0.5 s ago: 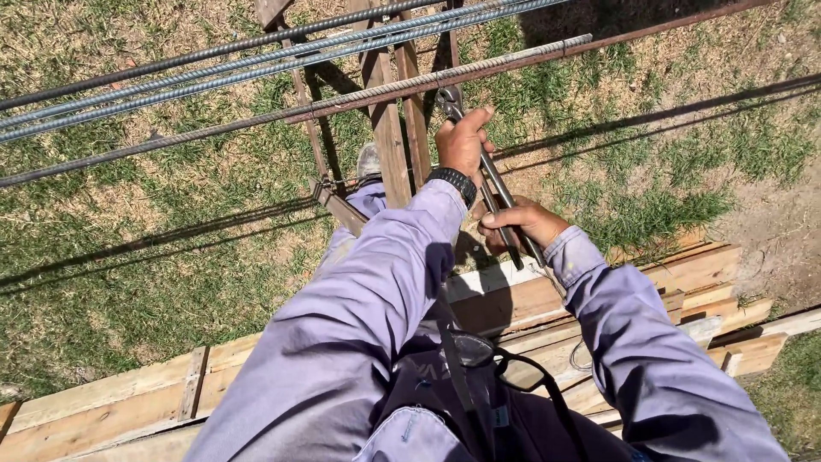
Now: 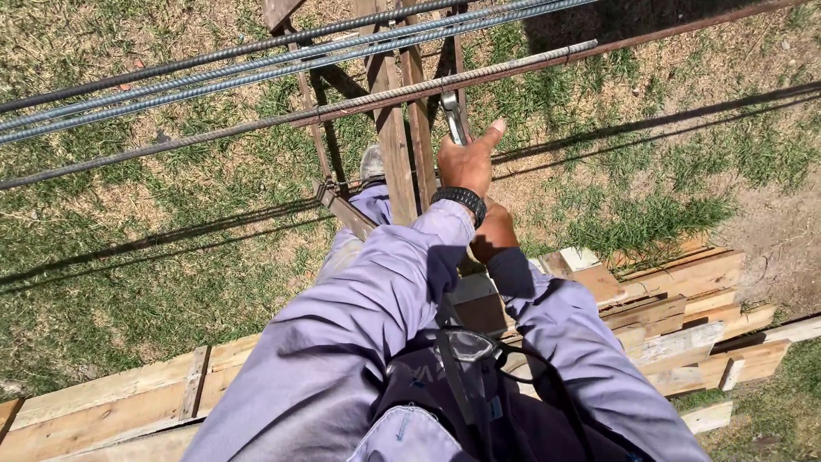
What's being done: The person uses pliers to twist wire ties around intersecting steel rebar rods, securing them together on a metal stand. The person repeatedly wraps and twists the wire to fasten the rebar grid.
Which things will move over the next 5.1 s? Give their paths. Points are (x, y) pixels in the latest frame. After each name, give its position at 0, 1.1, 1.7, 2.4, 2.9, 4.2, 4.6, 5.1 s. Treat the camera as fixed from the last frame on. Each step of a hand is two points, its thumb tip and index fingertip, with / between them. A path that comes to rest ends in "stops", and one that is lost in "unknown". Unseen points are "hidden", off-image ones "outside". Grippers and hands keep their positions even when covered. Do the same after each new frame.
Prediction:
long steel pliers (end nippers): (467, 160) (463, 166) (466, 174) (459, 157) (467, 177) (547, 216) (598, 291) (430, 344)
left hand: (503, 125)/(467, 141) (475, 120)/(467, 145) (502, 151)/(482, 166) (513, 174)/(465, 165) (499, 155)/(489, 181) (543, 147)/(549, 143) (513, 325)/(494, 324) (427, 391)/(397, 378)
right hand: (475, 218)/(472, 214) (457, 220)/(468, 223) (475, 245)/(470, 232) (460, 238)/(469, 248) (466, 262)/(469, 258) (539, 321)/(541, 274) (562, 335)/(570, 317) (425, 397)/(424, 397)

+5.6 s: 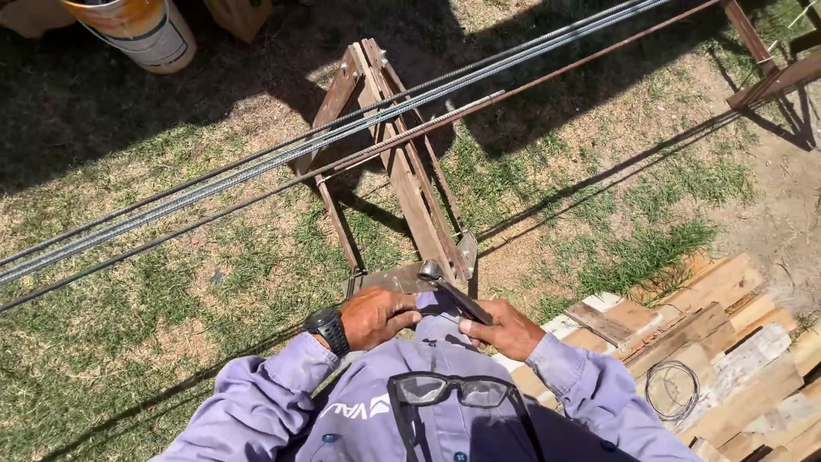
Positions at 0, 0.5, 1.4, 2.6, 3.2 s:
long steel pliers (end nippers): (455, 294) (453, 291) (472, 204) (423, 178) (408, 197)
left hand: (420, 315)/(407, 323) (438, 306)/(431, 304) (433, 212)/(439, 209) (296, 171)/(301, 173) (295, 156)/(299, 162)
right hand: (458, 326)/(465, 335) (476, 319)/(492, 321) (465, 226)/(463, 226) (419, 175)/(418, 168) (565, 339)/(572, 336)

